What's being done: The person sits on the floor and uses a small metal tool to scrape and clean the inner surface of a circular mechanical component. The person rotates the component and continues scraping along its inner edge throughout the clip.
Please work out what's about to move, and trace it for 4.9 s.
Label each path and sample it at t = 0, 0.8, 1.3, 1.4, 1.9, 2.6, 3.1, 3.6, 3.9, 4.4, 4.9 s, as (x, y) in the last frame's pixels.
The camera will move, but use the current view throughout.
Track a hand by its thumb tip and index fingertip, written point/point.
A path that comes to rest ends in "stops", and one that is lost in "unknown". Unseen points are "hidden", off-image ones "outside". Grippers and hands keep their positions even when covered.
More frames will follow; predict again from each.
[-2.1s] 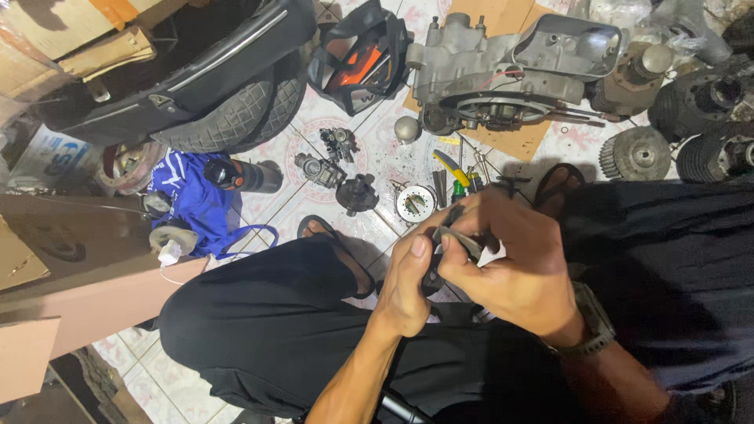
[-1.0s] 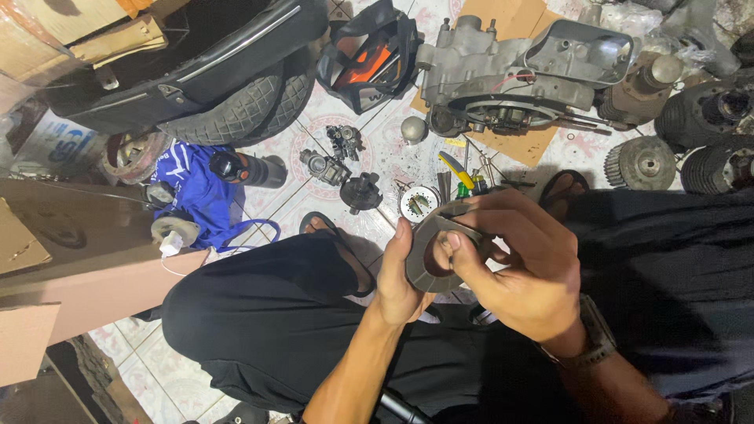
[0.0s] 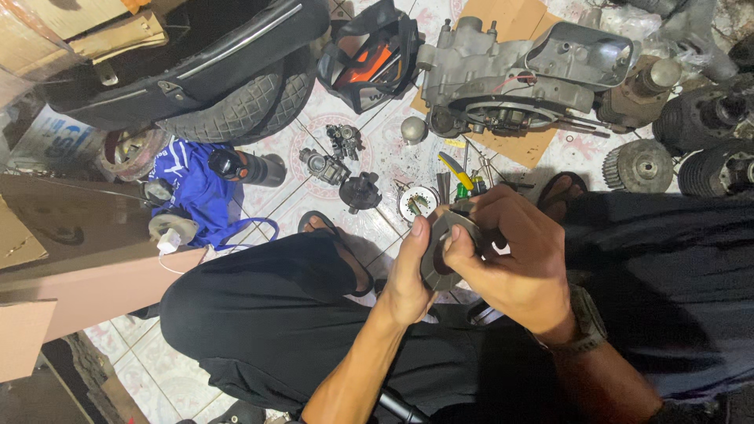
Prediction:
left hand: (423, 224)/(479, 219) (424, 228)/(479, 218) (421, 226)/(475, 218) (427, 224)/(475, 233) (431, 226)/(473, 241) (422, 227)/(479, 214) (425, 230)/(480, 227) (424, 228)/(476, 220) (429, 228)/(479, 232) (425, 227)/(474, 233) (427, 224)/(471, 237)
right hand: (454, 233)/(482, 245) (457, 234)/(483, 248) (452, 235)/(484, 252) (459, 226)/(485, 246) (459, 224)/(494, 248) (454, 235)/(483, 252) (457, 235)/(493, 260) (454, 230)/(487, 251) (457, 227)/(489, 245) (453, 224)/(485, 245) (457, 225)/(490, 249)

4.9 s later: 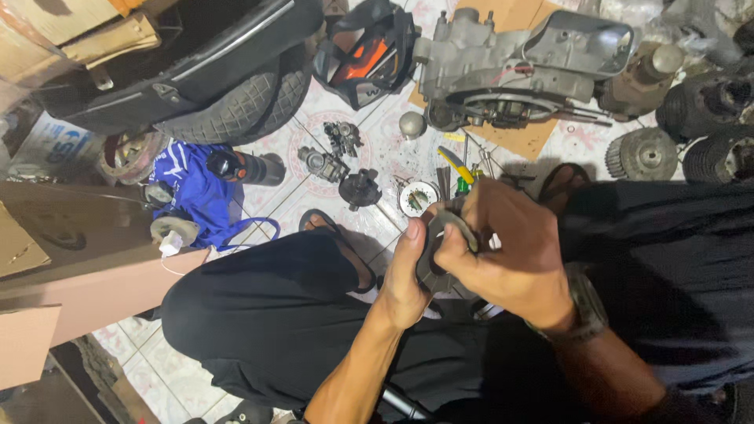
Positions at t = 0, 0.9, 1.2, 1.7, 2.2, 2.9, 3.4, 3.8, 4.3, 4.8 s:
dark grooved clutch plate ring: (441, 249) (448, 256) (452, 260) (460, 269) (464, 268) (444, 248) (443, 247) (441, 246) stops
small flat gray scraper: (459, 225) (497, 213) (530, 195) (523, 229) (521, 224) (471, 232) (470, 217) (483, 215) (458, 216) (449, 224)
left hand: (418, 224)/(465, 236) (423, 237)/(484, 235) (405, 226)/(451, 292) (424, 232)/(507, 254) (431, 230)/(511, 270) (413, 228)/(475, 223) (411, 231)/(472, 213) (381, 218)/(469, 227) (401, 234)/(466, 227) (405, 234)/(465, 254)
right hand: (448, 225)/(482, 248) (471, 220)/(492, 231) (515, 202)/(522, 205) (486, 224)/(470, 229) (477, 220)/(482, 216) (464, 241)/(460, 229) (461, 238)/(477, 202) (469, 234)/(476, 210) (454, 237)/(464, 213) (451, 231)/(456, 229)

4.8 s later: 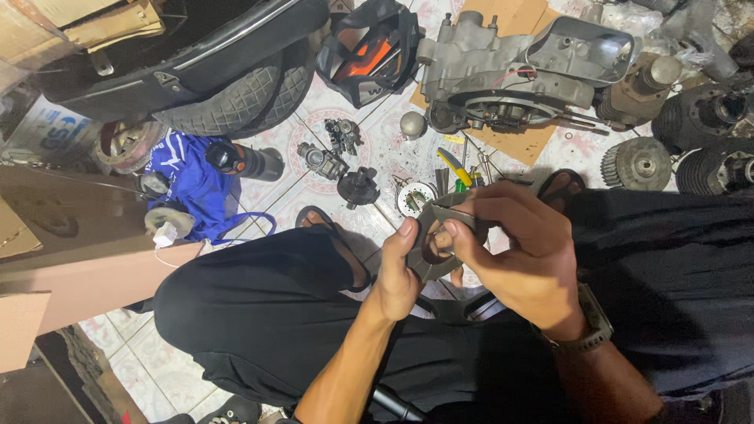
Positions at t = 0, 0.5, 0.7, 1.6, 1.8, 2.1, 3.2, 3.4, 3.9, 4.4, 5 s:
dark grooved clutch plate ring: (439, 240) (439, 243) (437, 241) (439, 245) (442, 247) (443, 246) (448, 249) (445, 250) (444, 249) (446, 250) (450, 253)
small flat gray scraper: (455, 217) (456, 213) (453, 217) (457, 219) (459, 216) (462, 221) (467, 227) (468, 235) (467, 233) (468, 234) (472, 224)
left hand: (409, 227)/(467, 249) (417, 226)/(458, 260) (414, 225)/(452, 269) (421, 230)/(455, 268) (426, 229)/(459, 266) (424, 233)/(458, 275) (431, 235)/(462, 285) (428, 234)/(457, 287) (428, 234)/(455, 285) (433, 236)/(459, 283) (436, 237)/(465, 286)
right hand: (456, 224)/(462, 223) (451, 218)/(465, 224) (447, 223)/(466, 232) (448, 223)/(471, 232) (452, 221)/(473, 234) (451, 224)/(475, 240) (461, 229)/(483, 246) (458, 236)/(489, 256) (457, 235)/(491, 255) (457, 232)/(495, 257) (462, 221)/(494, 245)

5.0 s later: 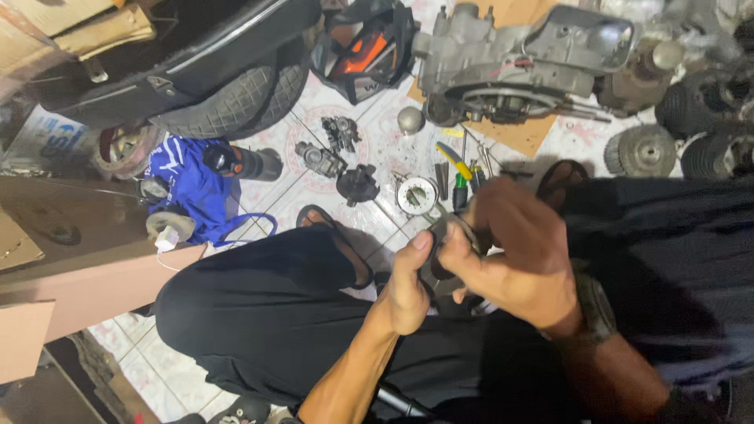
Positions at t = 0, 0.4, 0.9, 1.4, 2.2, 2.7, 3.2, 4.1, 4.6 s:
dark grooved clutch plate ring: (443, 254) (436, 253) (437, 251) (440, 252) (441, 253) (441, 252) (443, 252) (453, 257) (457, 241)
small flat gray scraper: (461, 226) (460, 240) (459, 237) (462, 238) (463, 232) (460, 229) (464, 234) (489, 191) (492, 177)
left hand: (428, 239)/(460, 287) (420, 240)/(452, 289) (418, 236)/(452, 285) (419, 240)/(459, 282) (424, 239)/(461, 267) (422, 240)/(456, 289) (423, 240)/(460, 282) (423, 231)/(494, 248) (453, 220)/(466, 227)
right hand: (450, 224)/(484, 247) (447, 243)/(491, 265) (446, 242)/(481, 257) (449, 242)/(488, 259) (447, 234)/(482, 252) (446, 232)/(484, 254) (450, 236)/(488, 256) (481, 195)/(492, 200) (484, 181)/(497, 179)

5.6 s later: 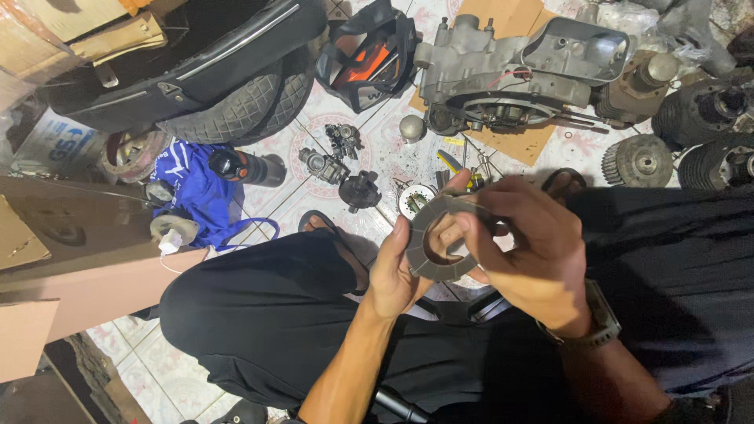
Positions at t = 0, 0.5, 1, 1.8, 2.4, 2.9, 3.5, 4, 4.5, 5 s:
small flat gray scraper: (474, 212) (454, 217) (455, 218) (458, 224) (458, 223) (463, 222) (461, 221) (467, 216) (458, 212) (454, 220)
left hand: (404, 221)/(465, 186) (397, 229)/(467, 188) (401, 227)/(467, 188) (416, 232)/(462, 192) (415, 233)/(457, 187) (419, 231)/(464, 193) (420, 230)/(460, 188) (408, 231)/(465, 190) (402, 228)/(464, 192) (409, 229)/(463, 192)
right hand: (464, 222)/(476, 212) (450, 225)/(455, 230) (443, 224)/(459, 232) (447, 227)/(459, 231) (441, 221)/(455, 236) (451, 223)/(461, 239) (445, 222)/(463, 247) (450, 225)/(455, 230) (447, 221)/(454, 237) (447, 224)/(475, 243)

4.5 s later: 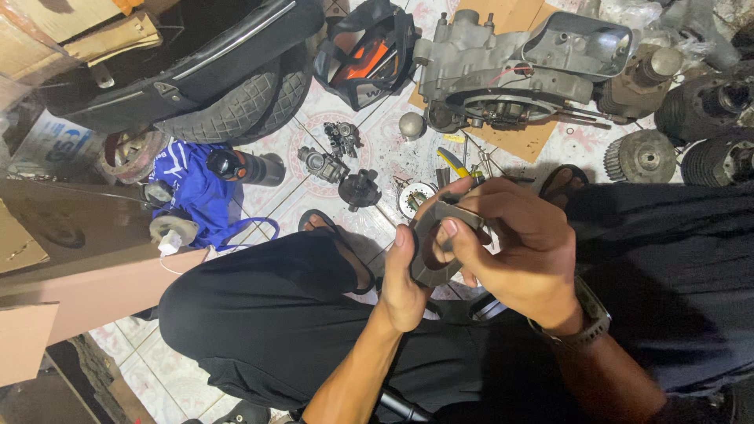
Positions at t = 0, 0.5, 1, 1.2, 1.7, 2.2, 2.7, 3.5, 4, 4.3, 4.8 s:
left hand: (402, 232)/(465, 194) (409, 233)/(464, 194) (414, 234)/(471, 200) (410, 232)/(467, 198) (415, 234)/(472, 200) (418, 235)/(467, 196) stops
right hand: (448, 225)/(455, 242) (448, 228)/(477, 247) (449, 229)/(470, 247) (447, 233)/(463, 248) (446, 230)/(462, 244) (449, 226)/(462, 244) (450, 227)/(444, 236) (446, 227)/(445, 233) (449, 227)/(448, 232) (449, 227)/(450, 235) (449, 228)/(459, 243)

